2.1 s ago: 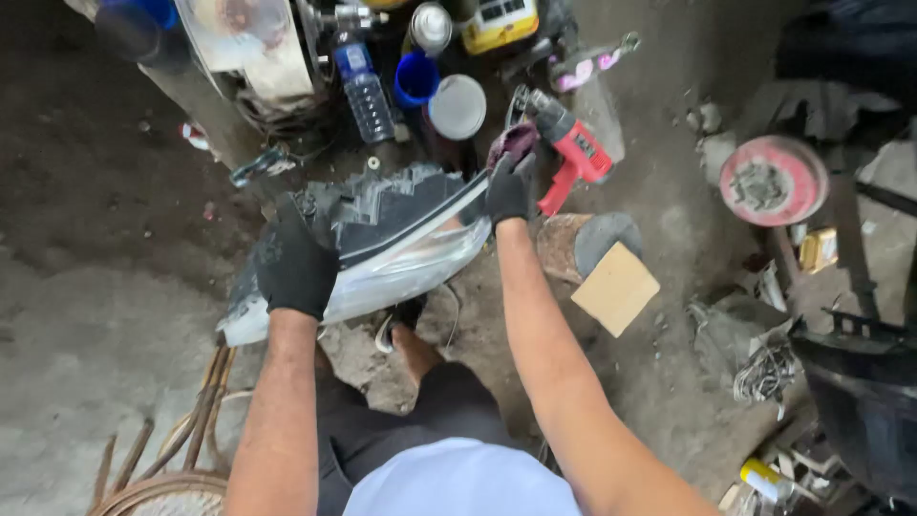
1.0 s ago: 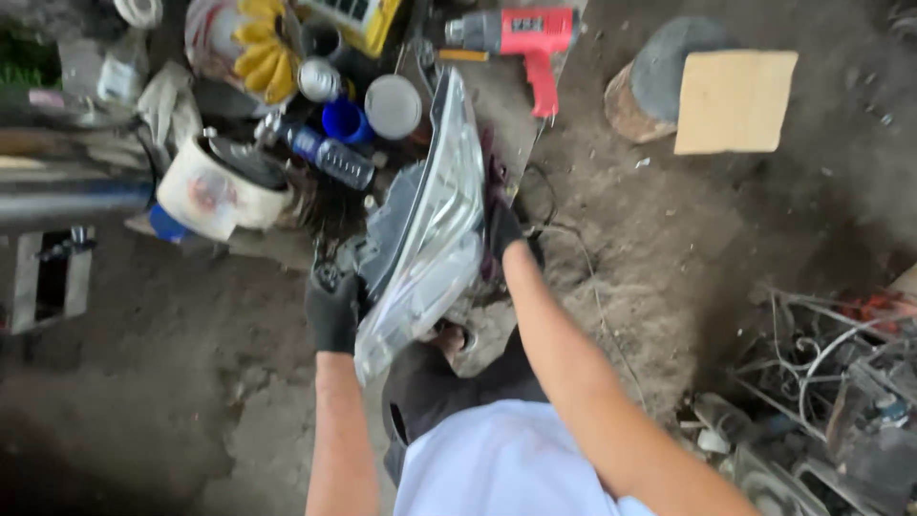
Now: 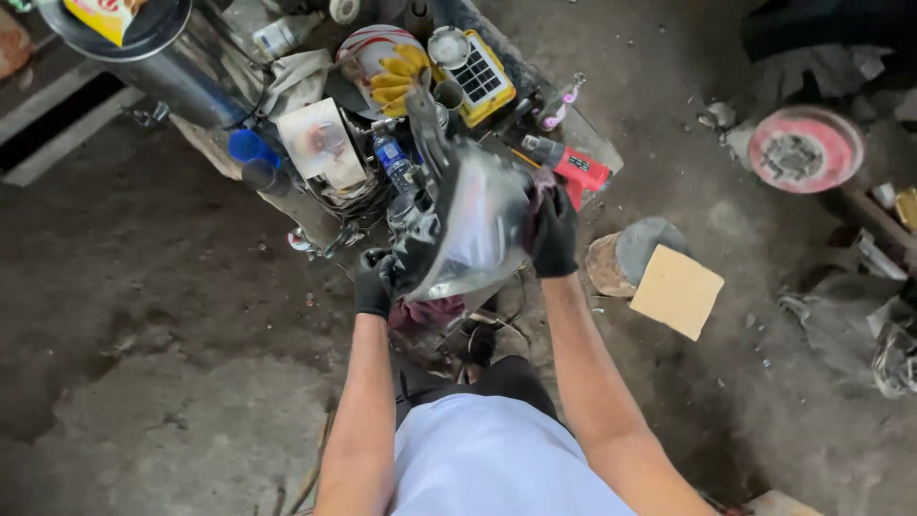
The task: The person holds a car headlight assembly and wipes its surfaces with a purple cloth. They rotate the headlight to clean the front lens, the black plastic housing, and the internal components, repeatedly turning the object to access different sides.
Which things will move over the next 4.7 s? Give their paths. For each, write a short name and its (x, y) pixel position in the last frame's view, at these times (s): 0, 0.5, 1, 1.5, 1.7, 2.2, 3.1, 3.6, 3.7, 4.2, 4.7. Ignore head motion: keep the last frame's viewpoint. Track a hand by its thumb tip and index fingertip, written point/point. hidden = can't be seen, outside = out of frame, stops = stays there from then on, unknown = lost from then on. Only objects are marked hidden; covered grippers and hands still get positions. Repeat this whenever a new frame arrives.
car headlight assembly: (458, 215) (432, 229) (391, 246) (357, 244) (374, 230) (389, 230) (380, 265) (382, 270) (386, 260) (370, 231) (346, 237)
purple cloth: (542, 198) (502, 210) (470, 224) (420, 222) (467, 188) (466, 233) (399, 274) (393, 266) (384, 259) (396, 281) (403, 288)
left hand: (391, 256)/(389, 251) (373, 253)/(369, 250) (296, 165)/(294, 158) (255, 193)/(252, 187) (262, 179)/(260, 178) (290, 160)/(289, 159) (318, 141)/(344, 165) (365, 157)/(370, 150) (312, 126)/(355, 151) (292, 121)/(334, 150) (261, 139)/(272, 135)
right hand: (542, 192)/(539, 176) (506, 213)/(502, 200) (465, 226)/(465, 219) (398, 269)/(397, 236) (452, 229)/(457, 226) (462, 232)/(462, 232) (381, 218)/(388, 207) (372, 194)/(379, 180) (380, 192)/(391, 185) (386, 214)/(390, 206) (425, 250)/(433, 246)

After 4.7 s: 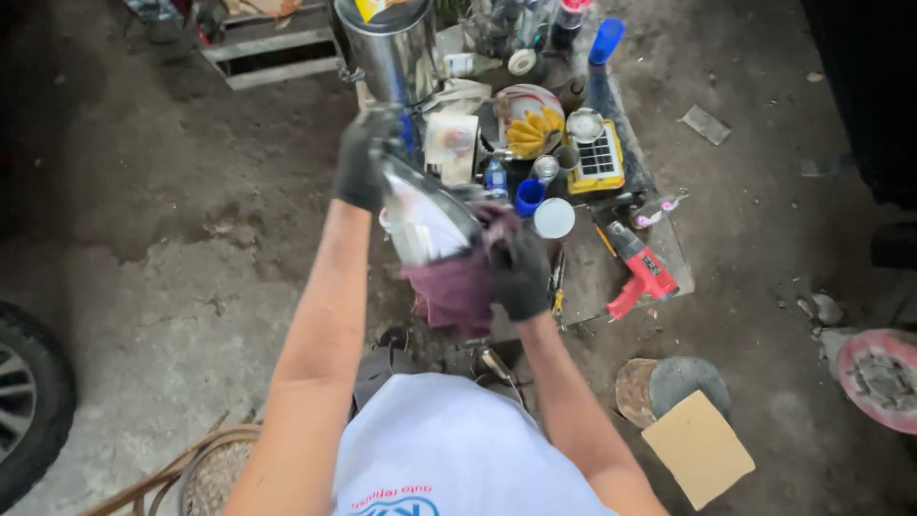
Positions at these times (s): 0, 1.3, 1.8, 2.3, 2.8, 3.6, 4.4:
car headlight assembly: (427, 218) (390, 222) (388, 227) (413, 223) (420, 237) stops
purple cloth: (461, 280) (501, 241) (466, 240) (504, 279) (511, 255) (491, 233) (518, 251)
left hand: (389, 113)/(398, 113) (312, 148)/(303, 134) (333, 160)/(323, 146) (311, 148)/(305, 137) (321, 167)/(319, 147) (351, 151)/(350, 124) (318, 164)/(316, 150)
right hand: (493, 252)/(501, 251) (461, 256)/(466, 236) (444, 249)/(451, 227) (527, 286)/(528, 281) (508, 272)/(509, 271) (471, 243)/(470, 225) (504, 270)/(507, 263)

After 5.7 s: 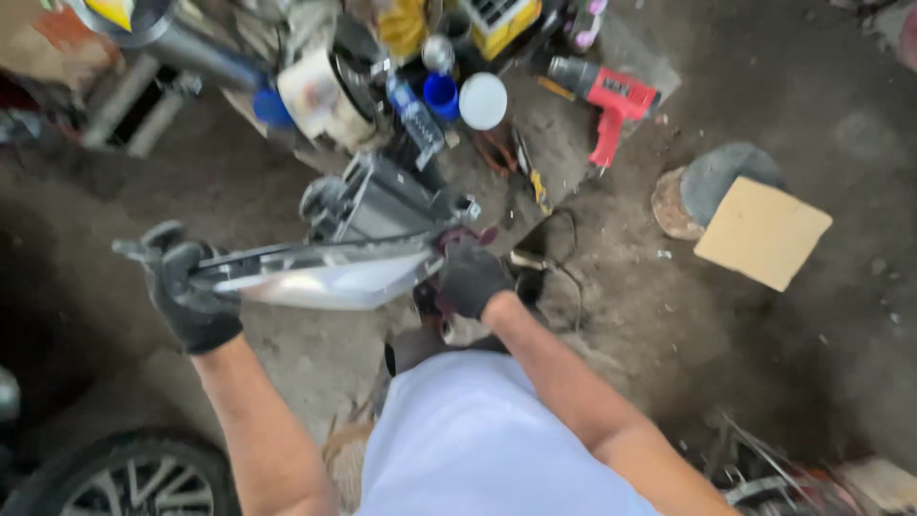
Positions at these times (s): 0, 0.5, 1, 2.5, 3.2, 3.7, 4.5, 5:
car headlight assembly: (344, 251) (353, 261) (310, 259) (340, 270) (359, 240) (367, 256) (308, 291) (323, 275)
purple cloth: (458, 247) (489, 255) (460, 239) (466, 215) (480, 208) (464, 250) (366, 275) (408, 289)
left hand: (184, 255)/(176, 233) (207, 269)/(204, 266) (135, 281)/(131, 254) (136, 334)/(124, 308) (171, 224)/(167, 193) (243, 177)/(251, 137) (290, 164)/(295, 132) (262, 158)/(279, 142)
right hand: (438, 278)/(443, 244) (457, 272)/(459, 261) (490, 237)/(489, 235) (451, 237)/(451, 237) (460, 271)/(462, 258) (447, 284)/(452, 271) (344, 335)/(330, 293) (423, 328)/(410, 312)

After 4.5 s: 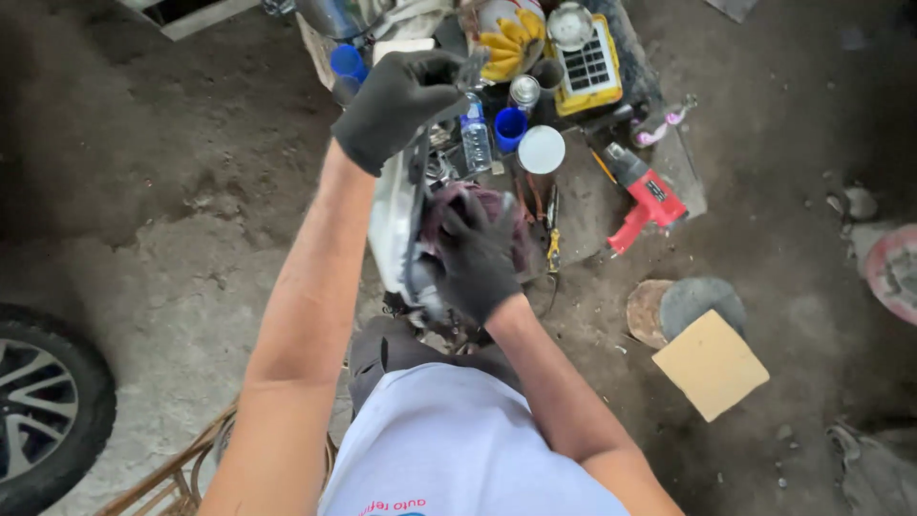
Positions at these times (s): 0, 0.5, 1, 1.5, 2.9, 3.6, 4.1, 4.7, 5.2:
car headlight assembly: (415, 215) (423, 209) (420, 200) (418, 199) (413, 199) (421, 185) (430, 187) (420, 218) (416, 233)
purple cloth: (466, 218) (497, 241) (459, 237) (456, 242) (456, 201) (520, 244) (453, 229) (488, 236) (467, 228)
left hand: (460, 94)/(470, 71) (423, 85)/(437, 78) (431, 83)/(434, 72) (415, 61)/(425, 61) (401, 58)/(402, 57) (380, 51)/(389, 53) (409, 54)/(417, 57) (449, 84)/(452, 67) (448, 85)/(447, 77)
right hand: (424, 270)/(425, 226) (501, 279)/(492, 262) (426, 272)/(438, 254) (436, 268)/(440, 256) (436, 207)/(468, 171) (440, 245)/(456, 222) (451, 237)/(447, 233) (483, 204)/(479, 183) (453, 224)/(461, 198)

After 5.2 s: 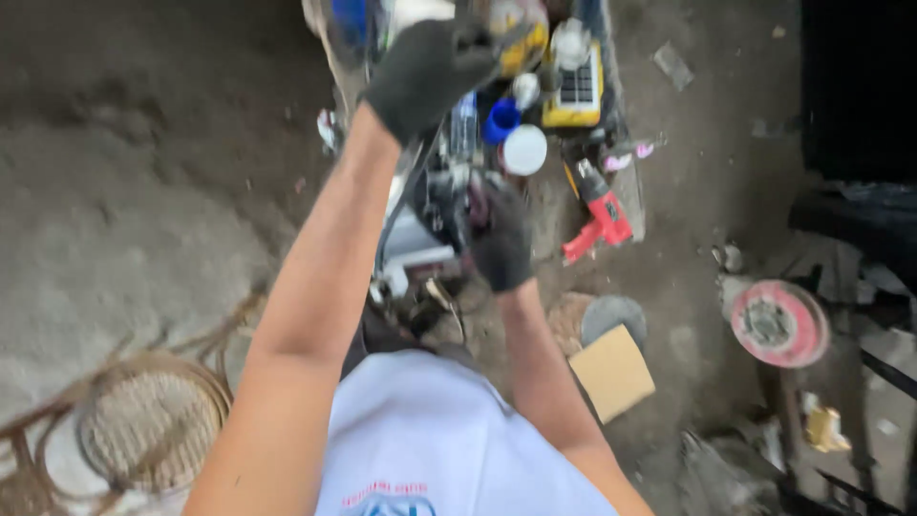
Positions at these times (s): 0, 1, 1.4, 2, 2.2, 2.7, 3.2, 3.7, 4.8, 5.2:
car headlight assembly: (430, 215) (404, 201) (402, 198) (411, 203) (410, 196) (425, 176) (484, 178) (484, 178) (499, 175) (521, 183)
purple cloth: (477, 215) (463, 239) (463, 218) (445, 209) (430, 171) (442, 187) (553, 207) (554, 207) (528, 215) (550, 253)
left hand: (489, 64)/(485, 54) (494, 63)/(499, 55) (489, 56)/(494, 49) (477, 66)/(479, 47) (443, 49)/(445, 31) (450, 51)/(440, 37) (437, 34)/(428, 47) (461, 68)/(455, 65) (467, 37)/(459, 30) (529, 32)/(498, 44)
right hand: (461, 209)/(475, 184) (457, 158)/(453, 143) (459, 168)/(458, 146) (440, 173)/(474, 137) (421, 160)/(443, 133) (436, 179)/(453, 137) (571, 148)/(569, 144) (499, 166)/(493, 168) (517, 232)/(528, 194) (543, 228)/(539, 216)

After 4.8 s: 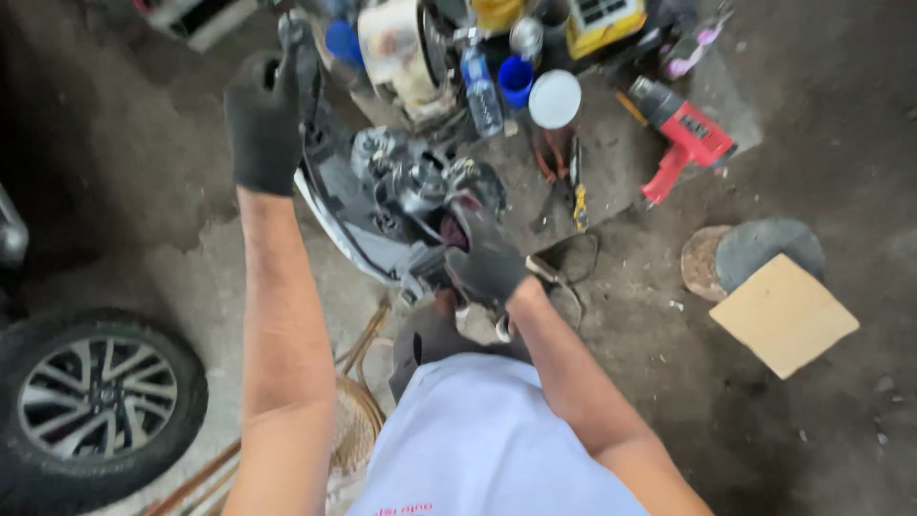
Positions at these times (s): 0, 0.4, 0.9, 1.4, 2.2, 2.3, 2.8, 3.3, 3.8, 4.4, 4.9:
car headlight assembly: (394, 193) (412, 200) (392, 187) (389, 168) (402, 186) (411, 183) (420, 193) (419, 204) (410, 233) (402, 241) (411, 235)
purple cloth: (458, 226) (472, 270) (486, 240) (510, 218) (496, 253) (507, 243) (469, 172) (457, 189) (448, 198) (426, 181) (464, 217)
left hand: (304, 63)/(307, 56) (363, 42)/(351, 59) (309, 67)/(301, 55) (293, 33)/(292, 54) (328, 73)/(332, 72) (342, 83)/(345, 82) (338, 131)/(358, 114) (369, 114)/(382, 134) (395, 120)/(389, 144) (422, 118)/(413, 125) (407, 120)/(407, 133)
right hand: (451, 246)/(453, 204) (460, 243)/(456, 229) (481, 242)/(474, 224) (467, 237)/(462, 188) (492, 242)/(484, 208) (515, 199)/(521, 179) (461, 192)/(460, 175) (455, 201)/(448, 178) (440, 200)/(431, 158) (405, 192)/(411, 163) (412, 176)/(415, 150)

